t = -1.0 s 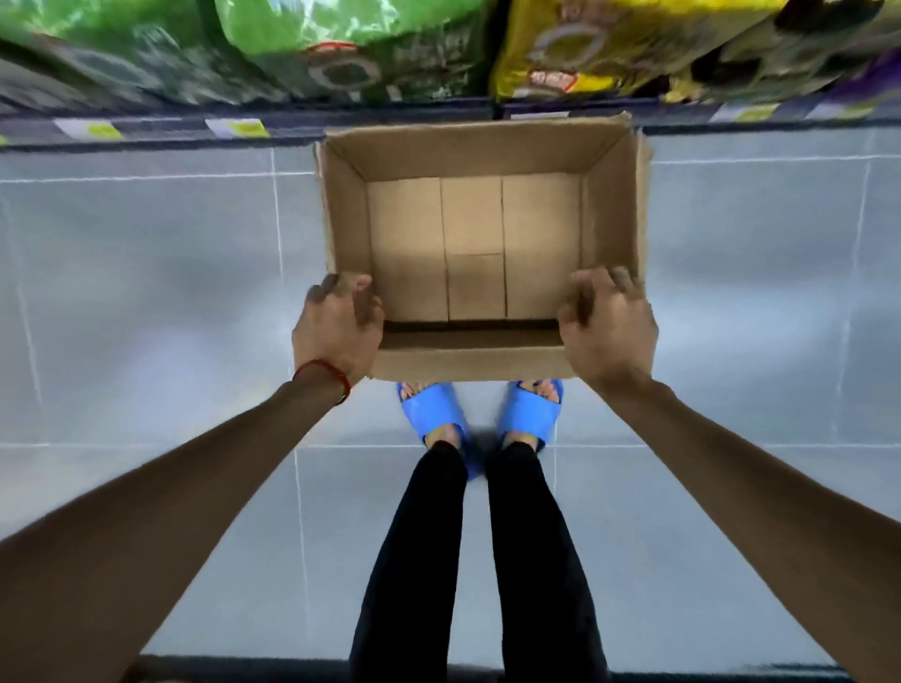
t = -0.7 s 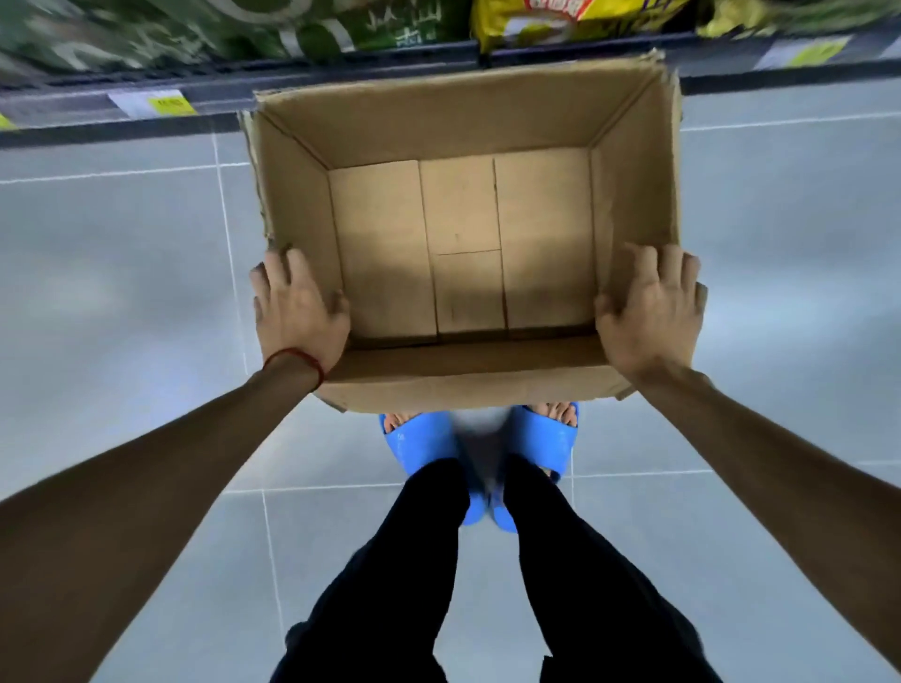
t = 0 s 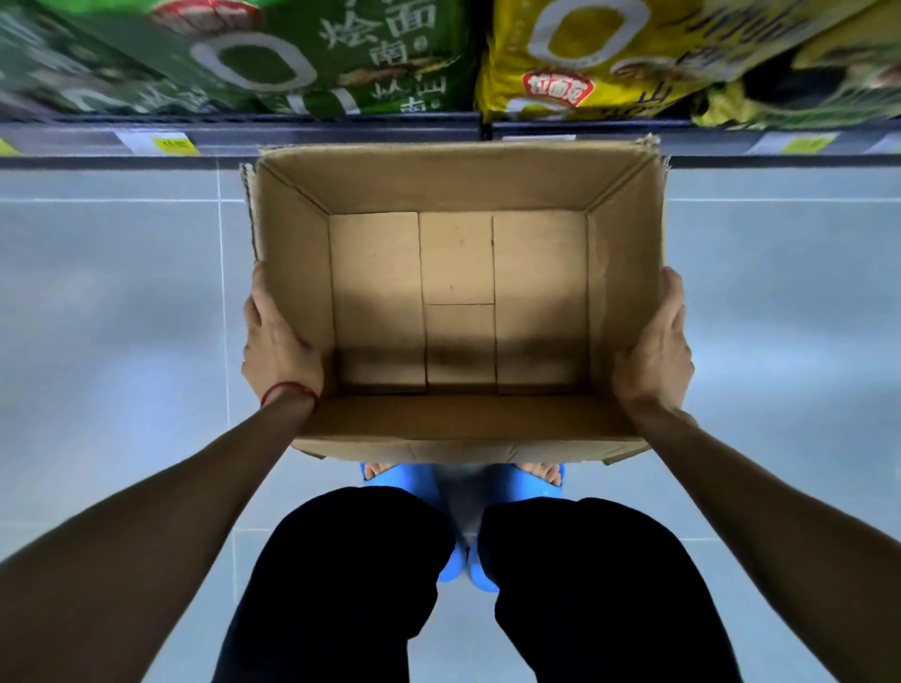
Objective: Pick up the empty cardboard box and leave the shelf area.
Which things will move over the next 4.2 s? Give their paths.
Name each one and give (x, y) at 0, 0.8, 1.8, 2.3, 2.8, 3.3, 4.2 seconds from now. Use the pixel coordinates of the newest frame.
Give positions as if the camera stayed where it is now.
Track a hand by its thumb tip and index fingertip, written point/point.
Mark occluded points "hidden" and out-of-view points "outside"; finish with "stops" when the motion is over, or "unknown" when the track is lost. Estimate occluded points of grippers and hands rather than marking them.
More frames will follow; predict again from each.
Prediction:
empty open cardboard box: (459, 300) outside hidden hidden hidden hidden outside
left hand: (297, 345)/(262, 267) outside unknown
right hand: (641, 354)/(670, 273) outside/(874, 455) unknown

